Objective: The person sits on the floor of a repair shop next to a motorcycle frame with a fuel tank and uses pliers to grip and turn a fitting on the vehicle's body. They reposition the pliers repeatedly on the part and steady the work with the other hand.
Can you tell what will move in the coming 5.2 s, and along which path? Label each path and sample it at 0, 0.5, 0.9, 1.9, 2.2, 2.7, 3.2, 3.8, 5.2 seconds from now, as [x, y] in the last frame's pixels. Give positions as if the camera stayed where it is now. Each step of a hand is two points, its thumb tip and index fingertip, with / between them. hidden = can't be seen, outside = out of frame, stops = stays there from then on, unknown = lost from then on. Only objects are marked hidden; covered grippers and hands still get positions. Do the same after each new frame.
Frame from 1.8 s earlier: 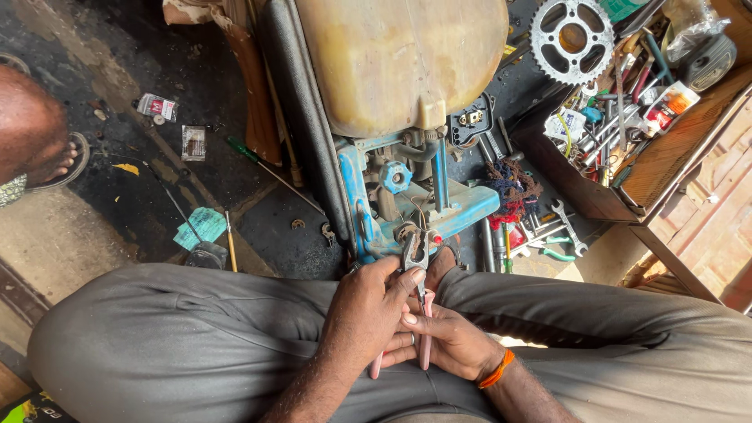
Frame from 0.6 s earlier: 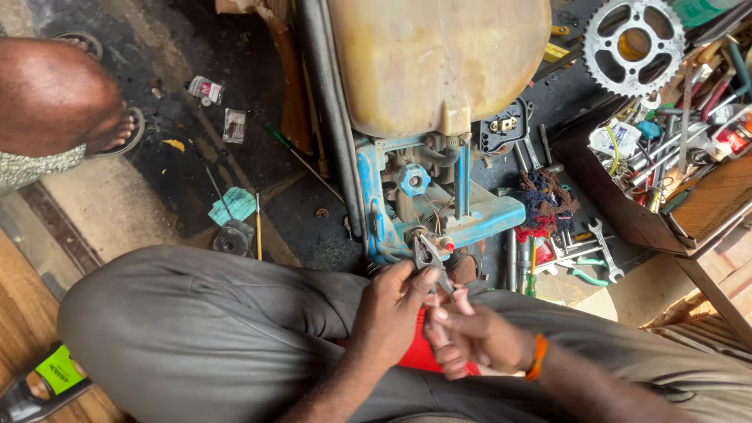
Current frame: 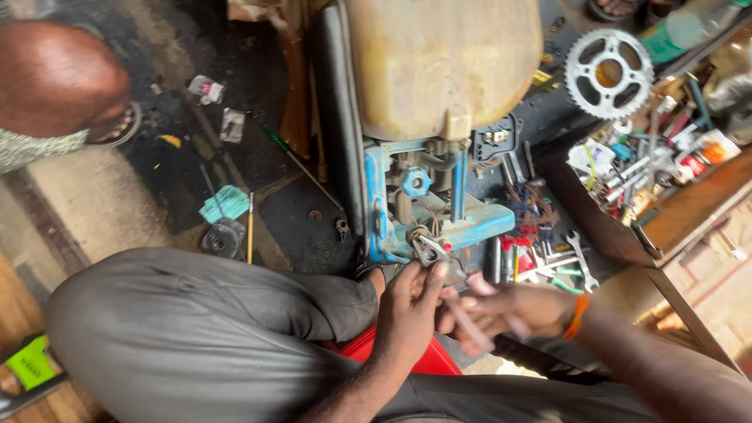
pliers with pink handles: [452, 286] [419, 291] [419, 290] [416, 294] [424, 294] [479, 261] [425, 301] [407, 301] [485, 251]
left hand: [443, 265]/[448, 274] [418, 274]/[404, 280] [419, 279]/[408, 280] [436, 288]/[426, 304] [446, 299]/[442, 319] [492, 244]/[520, 272] [453, 295]/[437, 312] [430, 288]/[423, 314] [491, 232]/[508, 243]
right hand: [466, 294]/[453, 322] [397, 322]/[371, 304] [397, 327]/[371, 315] [405, 320]/[377, 338] [425, 328]/[411, 345] [499, 280]/[512, 293] [426, 328]/[398, 326] [393, 318]/[352, 335] [517, 280]/[545, 292]

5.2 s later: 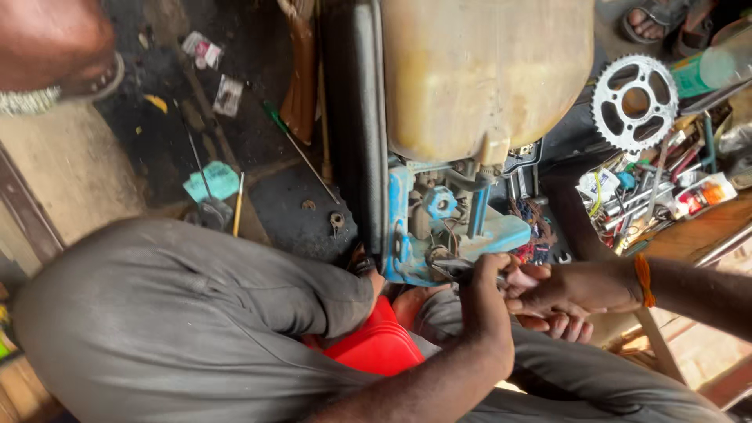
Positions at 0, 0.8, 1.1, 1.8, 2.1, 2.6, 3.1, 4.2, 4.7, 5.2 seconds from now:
pliers with pink handles: [488, 275] [416, 321] [415, 319] [426, 313] [454, 312] [472, 316] [414, 330] [490, 302] [437, 339] [420, 337]
left hand: [498, 259]/[514, 273] [457, 322]/[445, 315] [453, 323]/[434, 322] [451, 317]/[439, 335] [480, 294]/[484, 317] [496, 291]/[510, 317] [452, 328]/[430, 344] [507, 281]/[524, 301] [463, 327]/[458, 335] [446, 321]/[425, 340]
right hand: [516, 309]/[542, 324] [407, 337]/[352, 345] [402, 338]/[351, 348] [405, 357]/[396, 366] [466, 357]/[478, 367] [489, 341]/[478, 365] [409, 345]/[358, 353] [514, 326]/[534, 348] [433, 364]/[396, 370] [407, 353]/[364, 365]

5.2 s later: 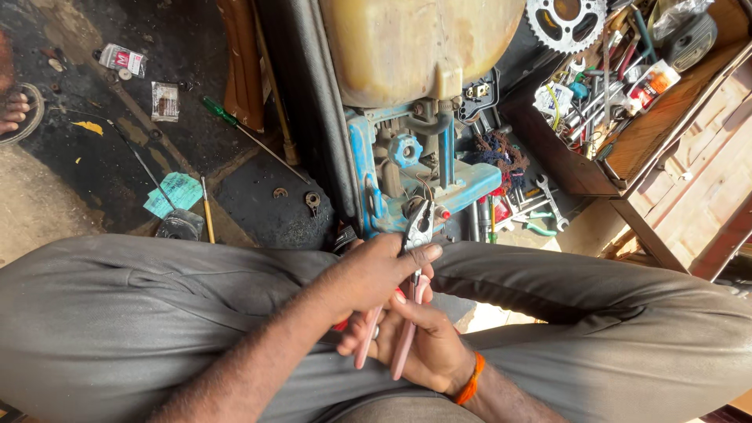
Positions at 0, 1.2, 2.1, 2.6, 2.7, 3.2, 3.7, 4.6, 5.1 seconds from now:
pliers with pink handles: [411, 273] [440, 263] [427, 273] [411, 276] [414, 275] [414, 274] [410, 276] [424, 282] [481, 297]
left hand: [433, 251]/[419, 277] [458, 246]/[465, 260] [444, 257]/[434, 272] [434, 256]/[409, 275] [436, 253]/[417, 276] [434, 254]/[416, 277] [432, 254]/[410, 279] [428, 261]/[416, 272] [367, 187]/[341, 185]
right hand: [402, 290]/[364, 314] [453, 291]/[459, 324] [432, 291]/[392, 319] [402, 293]/[359, 321] [406, 297]/[363, 322] [405, 294]/[369, 324] [402, 291]/[354, 314] [419, 313]/[396, 309] [440, 289]/[462, 277]

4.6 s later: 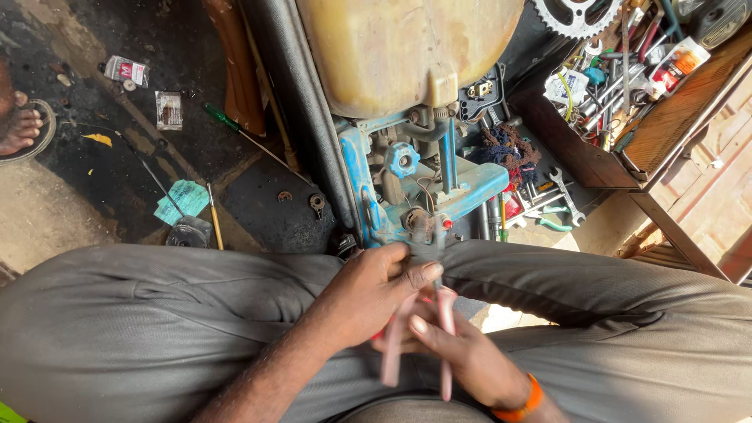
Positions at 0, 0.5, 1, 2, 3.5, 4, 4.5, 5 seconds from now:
pliers with pink handles: [425, 288] [486, 303] [487, 279] [495, 263] [418, 279] [412, 283] [436, 284] [480, 230]
left hand: [427, 268]/[418, 279] [363, 194]/[337, 192] [359, 194]/[340, 192] [410, 229]/[406, 205] [414, 260]/[411, 262] [407, 262]/[401, 276] [429, 271]/[426, 293] [471, 279]/[471, 288]
right hand: [421, 320]/[399, 315] [443, 294]/[466, 282] [454, 289]/[479, 281] [465, 292]/[487, 285] [409, 306]/[377, 296] [393, 293]/[357, 322] [423, 311]/[421, 335] [509, 242]/[544, 242]

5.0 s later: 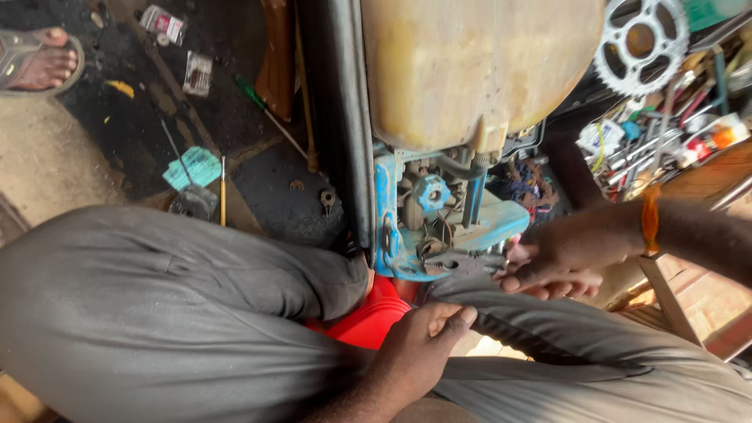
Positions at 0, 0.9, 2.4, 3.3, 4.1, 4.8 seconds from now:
pliers with pink handles: [488, 266] [421, 318] [417, 306] [490, 279] [461, 310] [422, 311]
left hand: [470, 313]/[466, 319] [444, 300]/[431, 309] [438, 296]/[412, 311] [502, 301]/[505, 304] [469, 295]/[472, 310] [445, 301]/[433, 315]
right hand: [515, 286]/[548, 292] [399, 360]/[368, 337] [407, 321]/[374, 355] [497, 294]/[539, 311] [464, 328]/[445, 349] [407, 340]/[372, 334]

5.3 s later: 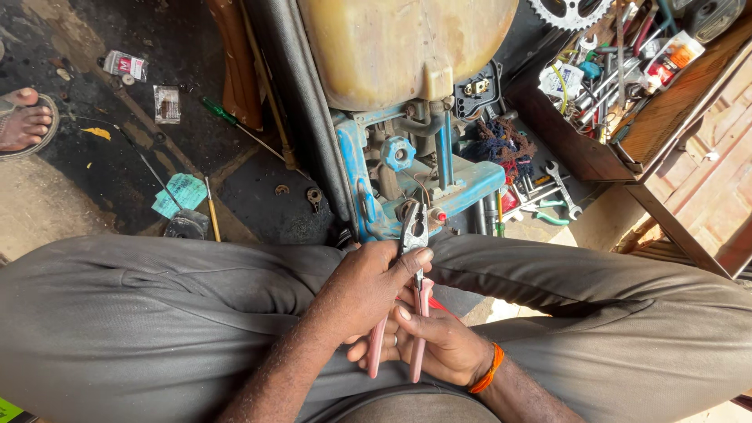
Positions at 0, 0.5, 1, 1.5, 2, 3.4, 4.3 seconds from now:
pliers with pink handles: [412, 276] [409, 275] [407, 276] [412, 279] [455, 257] [473, 222] [436, 274]
left hand: [426, 253]/[417, 275] [423, 257]/[413, 274] [423, 252]/[410, 277] [442, 262]/[438, 282] [465, 233]/[482, 259] [457, 238]/[478, 255] [429, 251]/[436, 270]
right hand: [402, 308]/[365, 296] [393, 310]/[361, 303] [411, 285]/[355, 320] [402, 299]/[378, 325] [465, 271]/[481, 297] [489, 231]/[530, 246] [440, 295]/[423, 333]

